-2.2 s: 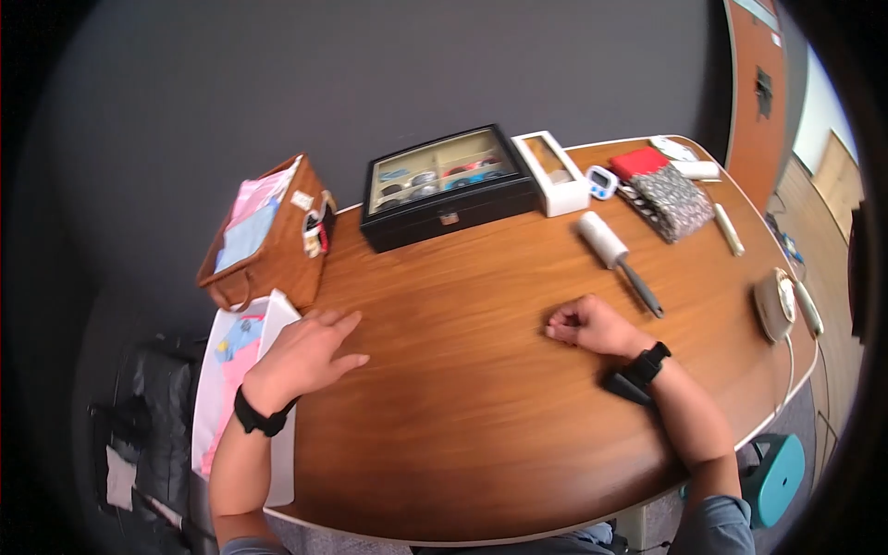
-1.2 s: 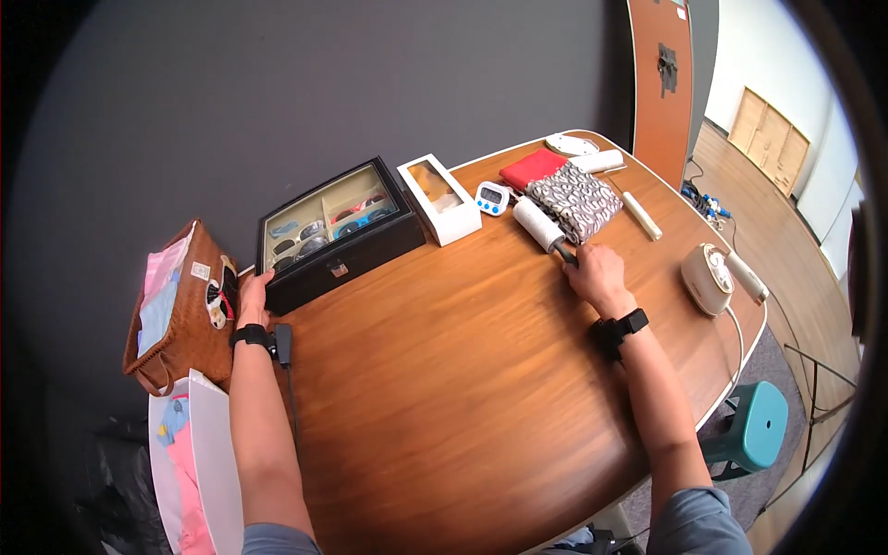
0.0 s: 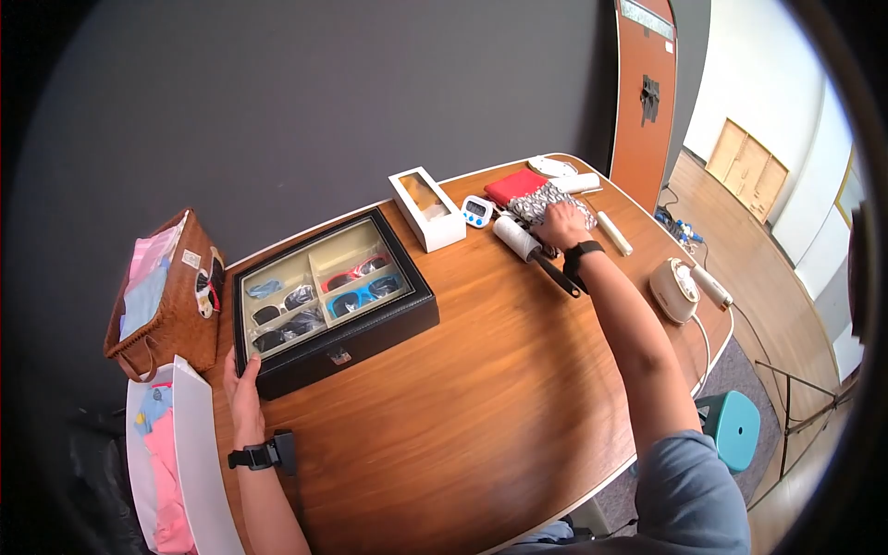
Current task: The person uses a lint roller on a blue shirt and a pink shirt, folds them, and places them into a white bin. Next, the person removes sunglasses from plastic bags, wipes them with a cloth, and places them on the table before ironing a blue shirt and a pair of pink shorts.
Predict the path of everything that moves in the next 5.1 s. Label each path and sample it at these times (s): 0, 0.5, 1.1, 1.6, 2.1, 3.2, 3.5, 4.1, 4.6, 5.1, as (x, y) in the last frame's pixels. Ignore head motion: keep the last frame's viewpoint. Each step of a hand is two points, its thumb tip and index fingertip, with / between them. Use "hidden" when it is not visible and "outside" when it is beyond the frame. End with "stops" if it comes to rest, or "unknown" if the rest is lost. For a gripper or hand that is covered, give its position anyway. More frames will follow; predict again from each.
black sunglasses display case: (330, 301) (331, 302) (331, 302) (331, 302) (331, 302) (331, 302) (331, 302) (331, 302) (335, 317) (374, 357)
lint roller with gray handle: (531, 251) (531, 251) (531, 251) (531, 251) (499, 275) (597, 246) (584, 258) stops
right hand: (540, 226)/(551, 221) (575, 210)/(575, 220) (532, 234)/(532, 213) (458, 304)/(466, 282) (505, 288)/(518, 286) (594, 257)/(600, 253) (573, 260)/(586, 264) (509, 256)/(527, 268) (427, 347)/(438, 318) (489, 390)/(498, 356)

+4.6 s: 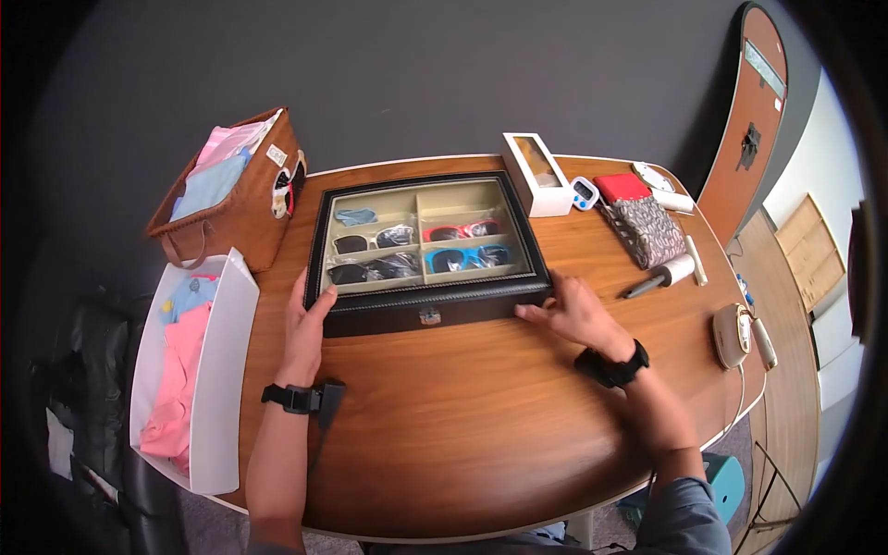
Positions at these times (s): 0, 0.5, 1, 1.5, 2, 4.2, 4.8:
black sunglasses display case: (426, 253) (463, 303) (467, 327) (459, 320) (450, 323) (456, 290) (456, 290)
left hand: (333, 287)/(322, 264) (381, 389)/(339, 316) (318, 295)/(300, 252) (333, 210)/(331, 202) (344, 276)/(338, 251) (398, 387)/(405, 333) (404, 396)/(396, 301)
right hand: (522, 309)/(536, 284) (574, 369)/(588, 338) (612, 259)/(620, 247) (536, 255)/(547, 212) (537, 286)/(550, 257) (558, 333)/(560, 324) (569, 293)/(573, 276)

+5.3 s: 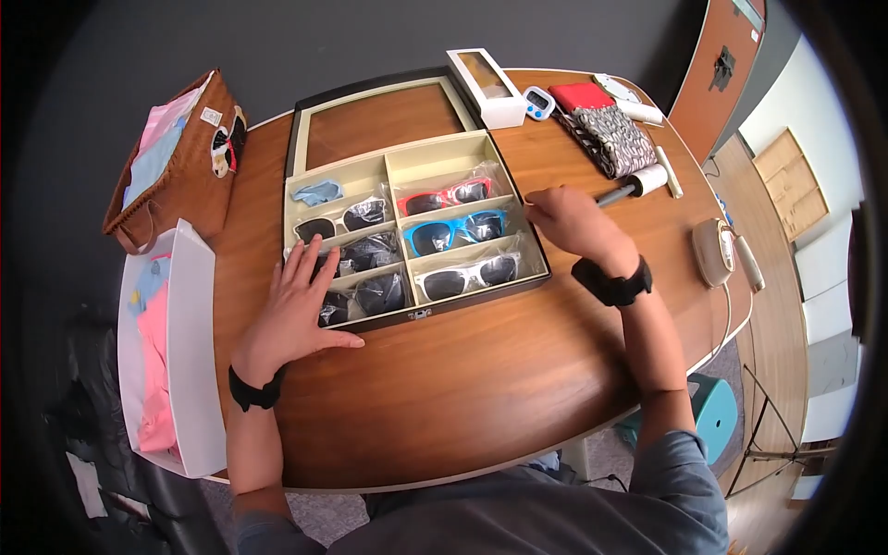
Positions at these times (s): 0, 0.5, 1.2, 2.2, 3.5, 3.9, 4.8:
white sunglasses: (470, 276) (470, 276) (468, 271) (427, 350) (407, 358) (408, 364) (408, 406)
clear plastic bag: (476, 272) (476, 272) (474, 265) (410, 338) (419, 344) (412, 350) (412, 396)
left hand: (356, 343)/(333, 251) (357, 339)/(344, 258) (361, 338)/(343, 262) (427, 385)/(431, 329) (415, 357)/(411, 343) (417, 373)/(412, 351) (416, 410)/(414, 390)
right hand: (528, 213)/(536, 211) (527, 235)/(524, 236) (525, 225)/(529, 227) (473, 357)/(444, 320) (468, 326)/(436, 301) (443, 354)/(425, 324) (443, 389)/(426, 373)

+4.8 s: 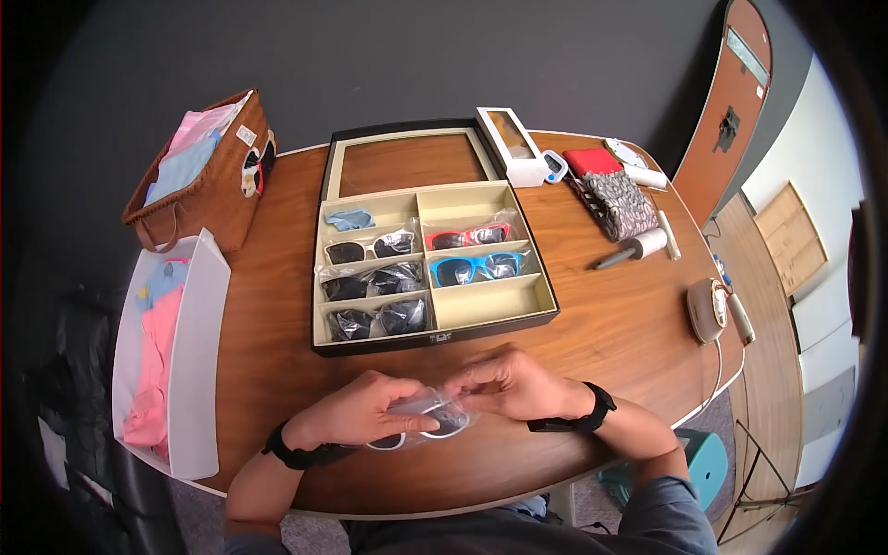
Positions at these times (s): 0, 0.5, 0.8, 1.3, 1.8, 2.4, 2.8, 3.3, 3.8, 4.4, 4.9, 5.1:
white sunglasses: (418, 425) (425, 409) (448, 382) (440, 403) (444, 398) (442, 388) (441, 385) (441, 380) (443, 373) (439, 385) (447, 409) (448, 417)
clear plastic bag: (423, 415) (426, 402) (374, 384) (268, 297) (281, 307) (280, 303) (279, 301) (279, 299) (282, 297) (281, 301) (278, 306) (275, 306)
left hand: (428, 425)/(427, 408) (391, 394)/(403, 392) (330, 365)/(344, 368) (247, 318)/(256, 310) (270, 326)/(273, 321) (269, 323)/(271, 322) (270, 323)/(273, 323) (270, 324)/(272, 320) (271, 323)/(273, 319) (272, 324)/(274, 319) (268, 326)/(267, 318) (262, 323)/(258, 316)
right hand: (458, 405)/(443, 390) (481, 388)/(473, 375) (512, 358)/(506, 341) (492, 373)/(489, 363) (486, 369)/(497, 361) (483, 370)/(497, 366) stops

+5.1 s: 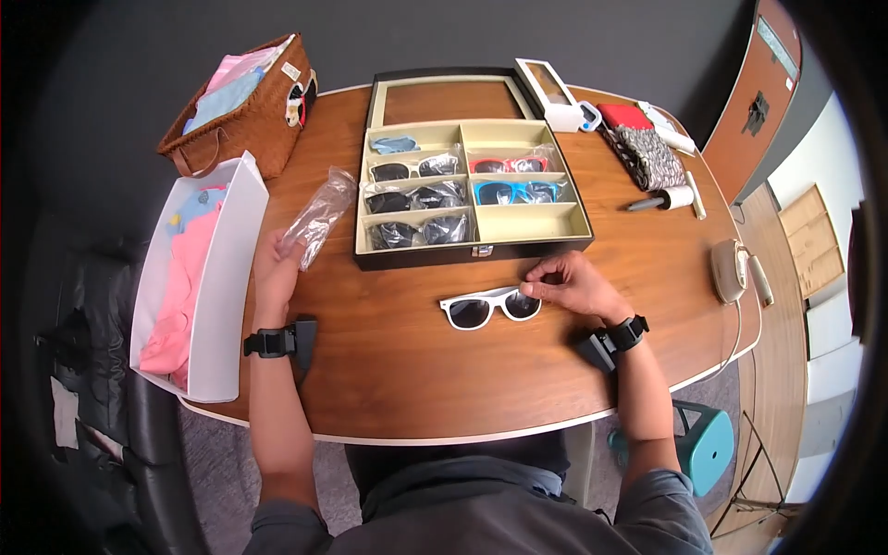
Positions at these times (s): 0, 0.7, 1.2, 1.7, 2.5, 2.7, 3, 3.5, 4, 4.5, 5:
blue sunglasses: (518, 193) (518, 193) (514, 191) (515, 191) (451, 286) (427, 270) (423, 269) (438, 295) (446, 298) (492, 325) (490, 330)
clear plastic bag: (524, 190) (524, 190) (520, 187) (520, 188) (449, 280) (435, 263) (437, 264) (441, 296) (442, 302) (385, 310) (297, 204)
left hand: (302, 237)/(297, 232) (309, 257)/(292, 221) (268, 260)/(266, 233) (329, 228)/(325, 212) (428, 290)/(430, 253) (401, 275)/(413, 257) (394, 268)/(408, 254) (408, 285)/(415, 270) (416, 293)/(421, 273) (351, 279)/(353, 276) (263, 230)/(265, 222)
right hand: (523, 288)/(528, 287) (566, 193)/(568, 184) (560, 191)/(552, 185) (563, 192)/(552, 183) (501, 244)/(498, 241) (492, 232)/(480, 219) (507, 232)/(498, 221) (499, 303)/(489, 277) (499, 295)/(493, 284) (538, 315)/(538, 306) (508, 328)/(501, 286)

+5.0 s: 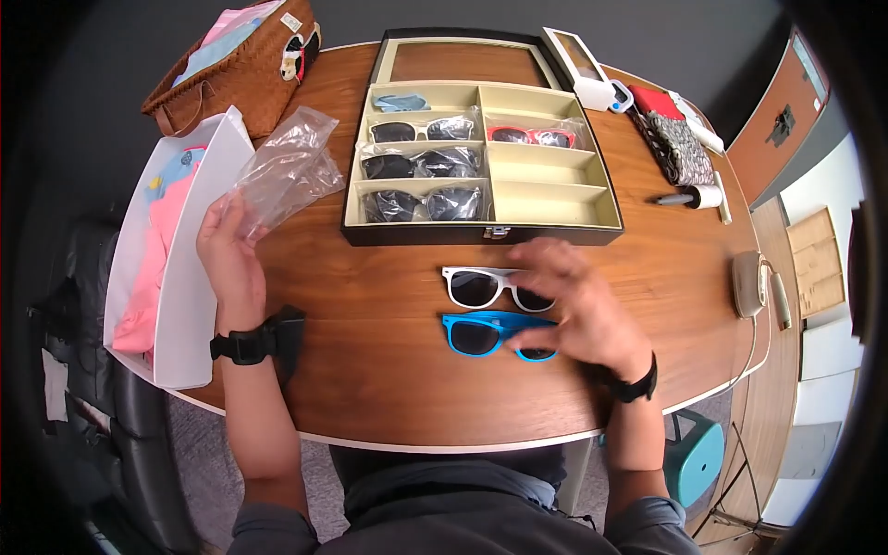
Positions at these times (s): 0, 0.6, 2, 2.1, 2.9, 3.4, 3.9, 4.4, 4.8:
white sunglasses: (499, 287) (536, 260) (541, 253) stops
blue sunglasses: (501, 334) (539, 303) (532, 300) stops
red sunglasses: (531, 137) (531, 137) (531, 119) (531, 111) (442, 273) (457, 301) (532, 327) (536, 336) (533, 326)
clear plastic bag: (282, 166) (270, 177) (272, 237) stops
clear plastic bag: (538, 132) (538, 132) (546, 112) (546, 106) (459, 266) (456, 295) (371, 232) (333, 185) (268, 175)
left hand: (235, 197)/(238, 187) (241, 197)/(228, 189) (352, 233)/(359, 213) (356, 241)/(362, 219) (392, 274)/(406, 254) (395, 284)/(403, 284) (297, 217)/(305, 225) (259, 200)/(270, 201) (228, 206)/(229, 200)
right hand: (522, 333)/(519, 282) (550, 318)/(545, 268) (589, 102)/(595, 109) (593, 102)/(598, 113) (559, 257)/(539, 265) (523, 302)/(526, 286) (584, 319)/(580, 298) (570, 336)/(574, 306) (547, 339)/(535, 315)

